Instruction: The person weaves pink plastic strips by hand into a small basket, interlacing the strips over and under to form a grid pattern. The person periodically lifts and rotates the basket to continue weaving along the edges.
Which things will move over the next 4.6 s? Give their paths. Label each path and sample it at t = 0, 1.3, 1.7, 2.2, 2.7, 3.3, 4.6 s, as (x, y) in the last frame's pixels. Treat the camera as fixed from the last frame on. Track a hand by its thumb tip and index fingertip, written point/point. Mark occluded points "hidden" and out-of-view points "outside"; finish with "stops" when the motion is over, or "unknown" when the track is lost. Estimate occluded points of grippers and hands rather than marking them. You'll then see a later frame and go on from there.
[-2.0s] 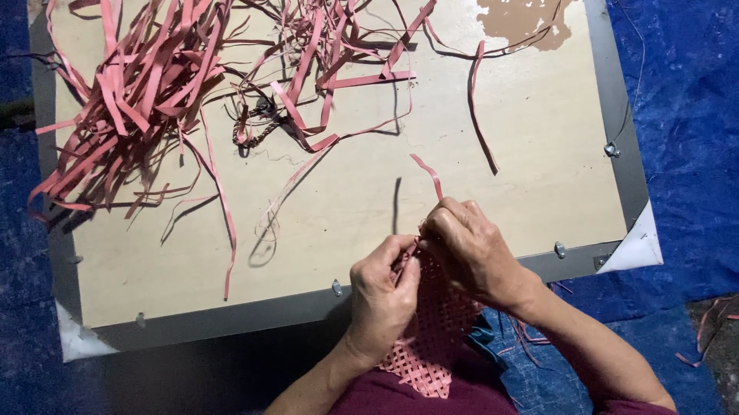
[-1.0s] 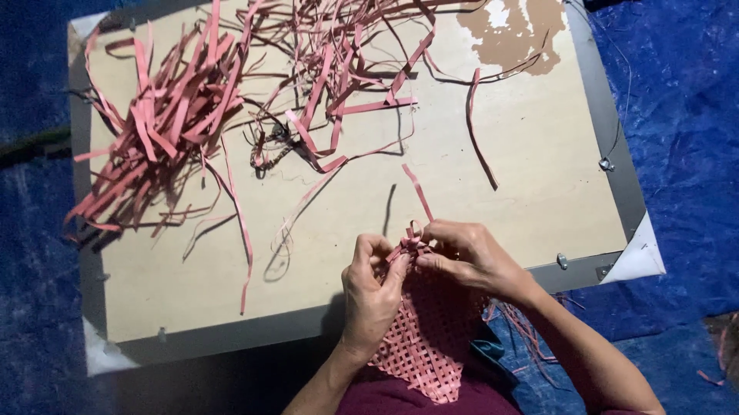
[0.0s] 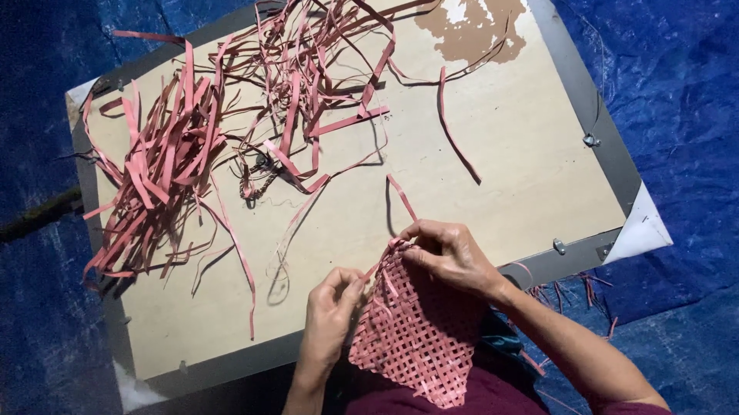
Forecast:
left hand: (360, 282)/(361, 289) (376, 257)/(374, 262) (377, 262)/(375, 267) (382, 260)/(382, 266) (384, 256)/(383, 264) (389, 261)/(388, 268) (403, 268)/(401, 250)
right hand: (402, 252)/(395, 246) (395, 247)/(398, 245) (393, 253)/(405, 257) (402, 244)/(401, 255) (399, 242)/(400, 255) (396, 251)/(402, 252) (410, 248)/(418, 259)

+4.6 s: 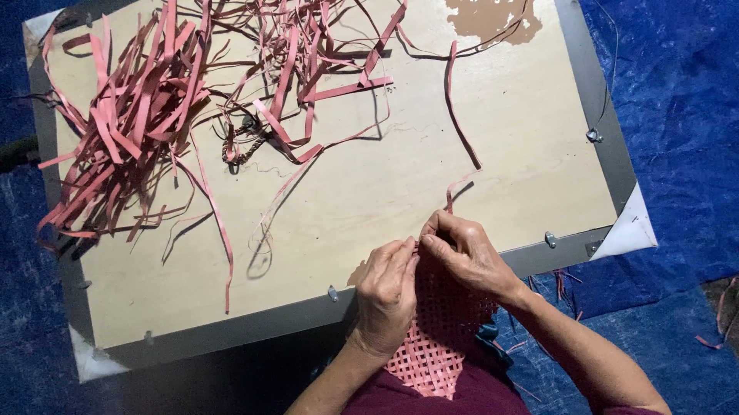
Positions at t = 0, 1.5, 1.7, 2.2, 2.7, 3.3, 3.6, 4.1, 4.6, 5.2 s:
pink woven plastic basket: (432, 316) (414, 311) (410, 292) (319, 215) (328, 227) (332, 230) (319, 231) (307, 241) (301, 252) (310, 255)
left hand: (412, 256)/(412, 237) (404, 228)/(398, 253) (401, 217)/(393, 228) (384, 282)/(393, 270) (381, 321)/(383, 298) (368, 293)/(386, 288) (378, 301)/(380, 296) (382, 298)/(381, 287) (380, 308)/(386, 304) (390, 313)/(388, 302)
right hand: (422, 235)/(427, 248) (426, 244)/(439, 261) (436, 225)/(436, 237) (456, 224)/(473, 198) (392, 304)/(398, 307) (399, 305)/(408, 312) (399, 312)/(404, 310) (470, 373)/(457, 361) (418, 322)/(414, 322) (446, 317)/(436, 318)

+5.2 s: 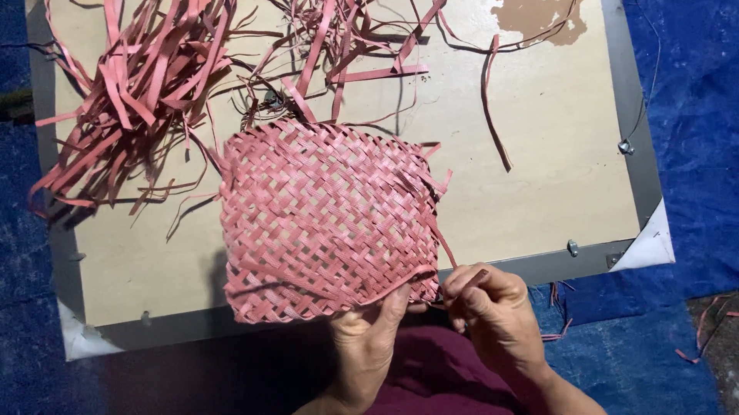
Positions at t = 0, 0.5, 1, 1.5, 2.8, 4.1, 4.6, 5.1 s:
pink woven plastic basket: (330, 221) (315, 222) (322, 217) (328, 213) (325, 215) (333, 217) (336, 211) (340, 217)
left hand: (408, 285)/(406, 275) (401, 283)/(396, 268) (408, 280)/(394, 264) (405, 283)/(402, 272) (393, 264)/(400, 262) (404, 258)/(402, 242) (398, 254)/(407, 248) (404, 257)/(417, 259)
right hand: (466, 291)/(453, 294) (459, 297)/(444, 297) (450, 299)/(458, 317) (432, 295)/(463, 312) (423, 272)/(441, 296) (424, 264)/(444, 287) (431, 270)/(440, 288) (433, 269)/(439, 285)

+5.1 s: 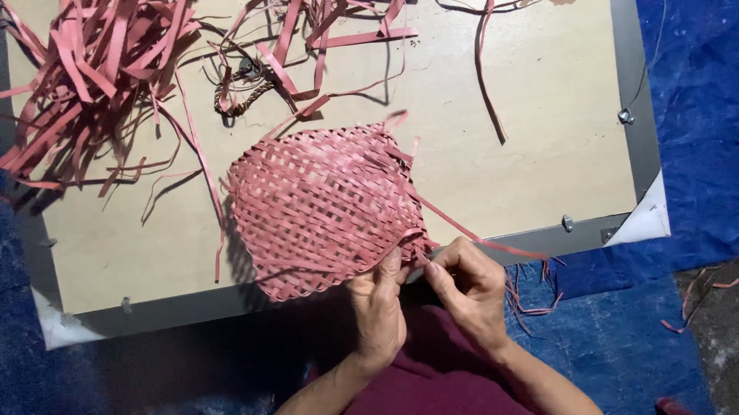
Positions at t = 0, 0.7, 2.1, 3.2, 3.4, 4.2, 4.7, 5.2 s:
pink woven plastic basket: (327, 209) (323, 208) (317, 207) (317, 208) (328, 208) (304, 216) (307, 218) (299, 226)
left hand: (396, 250)/(409, 251) (395, 250)/(404, 239) (399, 249)/(398, 232) (390, 246)/(395, 231) (393, 251)/(404, 240) (385, 259)/(394, 258) (386, 260)/(400, 267) (392, 263)/(392, 257)
right hand: (426, 263)/(433, 280) (425, 259)/(443, 280) (420, 252)/(445, 272) (442, 270)/(436, 281) (442, 270)/(437, 268) (431, 273)/(434, 287) (426, 278)/(440, 296) (421, 265)/(433, 284)

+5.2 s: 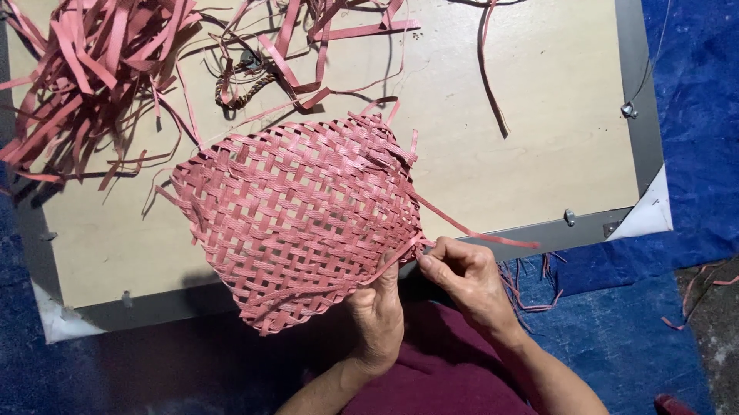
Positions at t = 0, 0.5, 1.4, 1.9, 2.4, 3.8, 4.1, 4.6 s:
pink woven plastic basket: (298, 219) (302, 216) (331, 218) (348, 219) (354, 218) (340, 210) (355, 210) (403, 322)
left hand: (391, 257)/(391, 251) (392, 252)/(378, 228) (393, 256)/(405, 244) (407, 266)/(416, 250) (401, 268)/(405, 291) (413, 260)/(418, 265) (425, 267)/(416, 235) (462, 287)/(478, 258)
right hand: (420, 258)/(432, 278) (419, 260)/(439, 276) (437, 257)/(438, 274) (436, 256)/(431, 255) (444, 267)/(439, 271) (437, 289)/(445, 249) (451, 271)/(430, 255) (445, 280)/(446, 269)

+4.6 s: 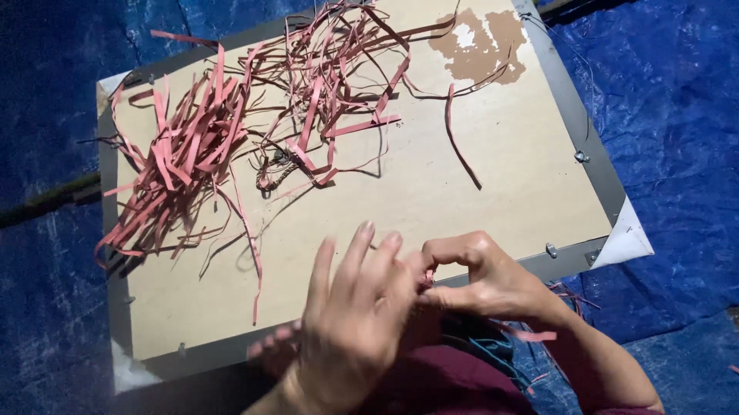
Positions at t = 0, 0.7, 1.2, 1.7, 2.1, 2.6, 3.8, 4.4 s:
pink woven plastic basket: (387, 329) (390, 316) (391, 316) (389, 318) (394, 318) (397, 318) (401, 305) (395, 297)
left hand: (415, 288)/(423, 267) (365, 234)/(372, 228) (361, 236)/(366, 232) (360, 234)/(364, 228) (360, 235)/(366, 223) (361, 243)/(367, 228) (374, 243)/(360, 220) (354, 237)/(348, 233)
right hand: (415, 293)/(418, 286) (413, 270)/(414, 272) (414, 226)/(411, 247) (410, 256)/(412, 258) (401, 251)/(412, 263) (411, 254)/(405, 247) (410, 238)/(410, 236) (411, 224)/(416, 238)

